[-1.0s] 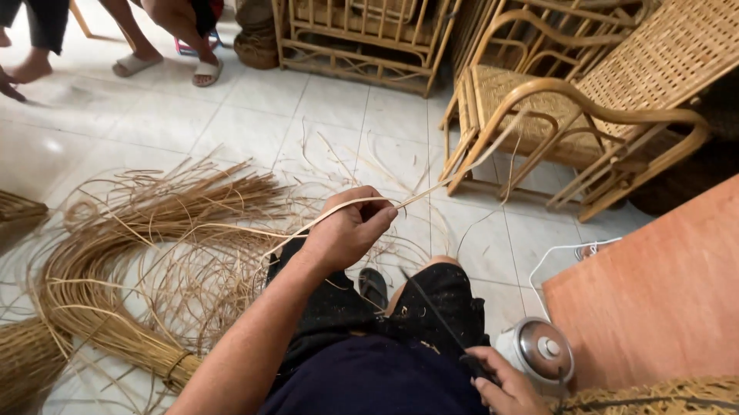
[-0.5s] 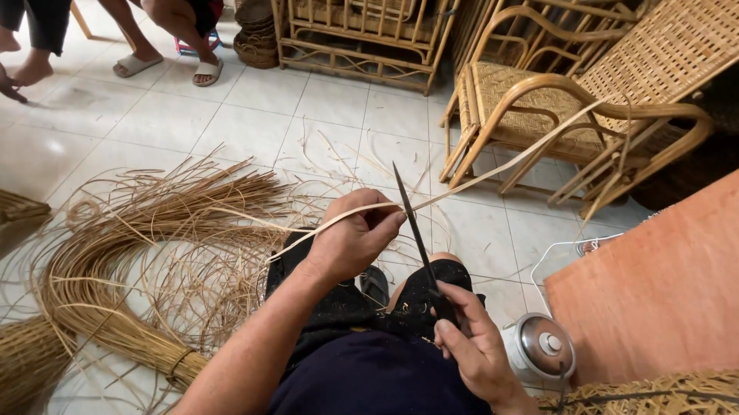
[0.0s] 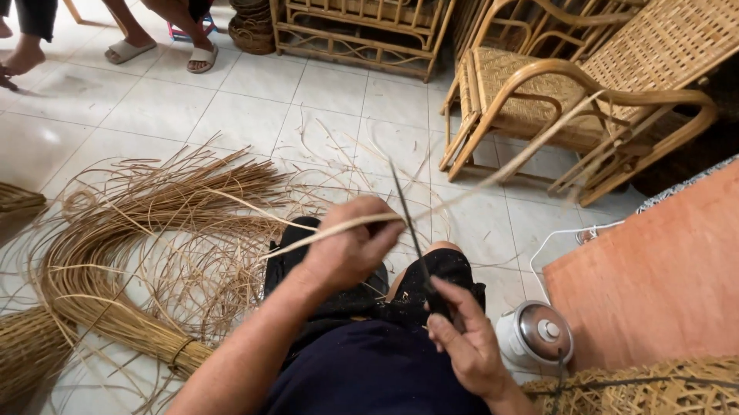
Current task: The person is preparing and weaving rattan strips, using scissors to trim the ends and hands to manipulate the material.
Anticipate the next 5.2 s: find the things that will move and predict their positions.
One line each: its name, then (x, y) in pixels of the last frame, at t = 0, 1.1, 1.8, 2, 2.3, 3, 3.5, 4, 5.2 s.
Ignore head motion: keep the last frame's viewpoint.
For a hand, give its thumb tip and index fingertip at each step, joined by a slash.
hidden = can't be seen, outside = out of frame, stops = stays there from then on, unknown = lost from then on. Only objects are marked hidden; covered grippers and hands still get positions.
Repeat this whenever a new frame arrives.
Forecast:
long pale rattan strip: (404, 221) (387, 240) (407, 275) (408, 282) (403, 283) (401, 281) (402, 290) (400, 300) (404, 307)
long dark-handled knife: (424, 267) (424, 330) (435, 340) stops
left hand: (399, 232)/(393, 235) (377, 245)/(378, 245) (398, 280)/(397, 279) (399, 287)/(400, 287) (396, 288)/(394, 290) (398, 286)/(393, 291) (397, 293)/(393, 299) (396, 305)/(392, 306) (394, 312)/(389, 314)
right hand: (434, 323)/(430, 280) (455, 368)/(449, 347) (422, 273)/(415, 284) (422, 280)/(417, 284) (408, 284)/(417, 275) (410, 275)/(412, 290) (404, 286)/(418, 299) (404, 299)/(426, 315) (407, 309)/(426, 322)

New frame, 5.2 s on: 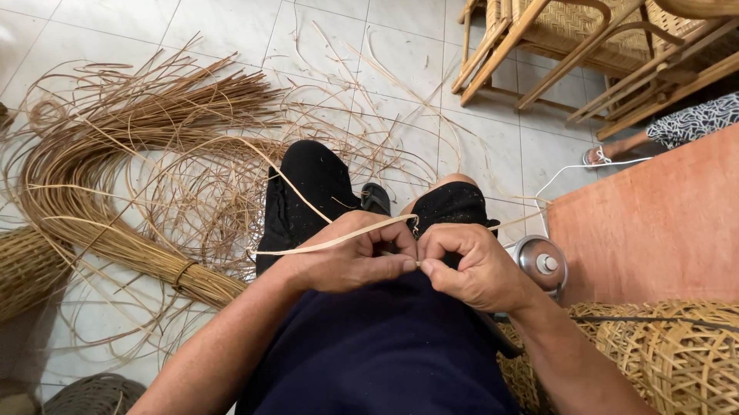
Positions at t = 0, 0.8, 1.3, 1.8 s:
long pale rattan strip: (418, 264) (405, 257) (402, 229) (427, 207)
left hand: (408, 269)/(402, 271) (368, 260)/(366, 261) (389, 233)/(390, 229) (415, 203)/(416, 198)
right hand: (420, 267)/(440, 281) (456, 266)/(465, 281) (424, 232)/(408, 230) (447, 211)/(430, 217)

